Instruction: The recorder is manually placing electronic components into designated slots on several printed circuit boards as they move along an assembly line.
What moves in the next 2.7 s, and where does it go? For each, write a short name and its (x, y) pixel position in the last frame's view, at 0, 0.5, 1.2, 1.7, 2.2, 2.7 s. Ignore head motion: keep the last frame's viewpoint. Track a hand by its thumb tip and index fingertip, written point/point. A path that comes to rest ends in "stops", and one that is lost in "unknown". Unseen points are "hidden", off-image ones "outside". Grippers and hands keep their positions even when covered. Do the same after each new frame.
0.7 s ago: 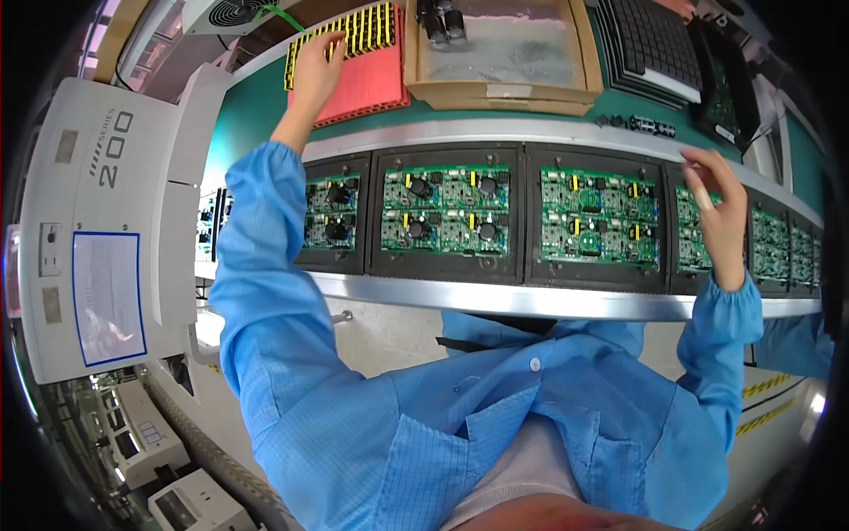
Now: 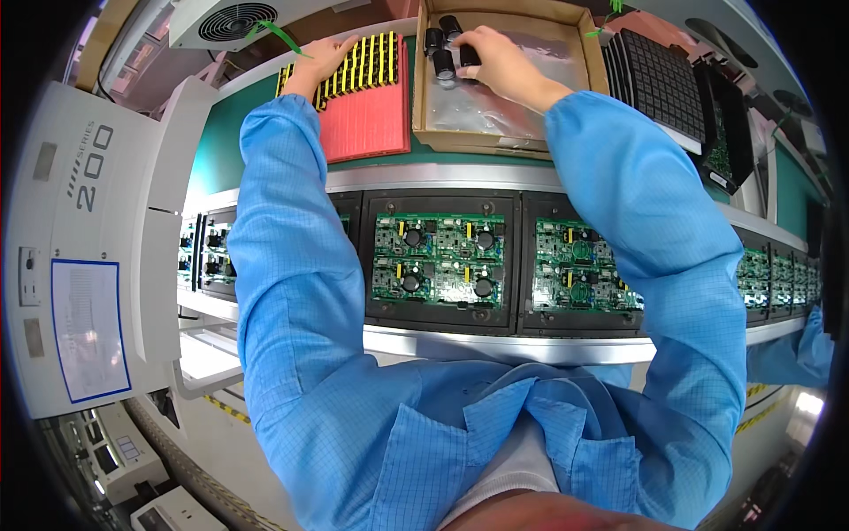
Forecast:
black cylindrical capacitor: (470, 56) (670, 229) (638, 248) stops
black cylindrical capacitor: (443, 65) (443, 65) (440, 75) (491, 67) (587, 219) (573, 239)
left hand: (364, 39)/(345, 46) (431, 64)/(447, 50) (435, 74)/(448, 67) (503, 72)/(510, 72) (589, 247)/(597, 226) (566, 248)/(586, 233)
right hand: (467, 71)/(463, 41) (669, 243)/(662, 209) (635, 255)/(638, 236) (646, 219)/(651, 197) (441, 34)/(445, 21) (546, 21)/(528, 2)

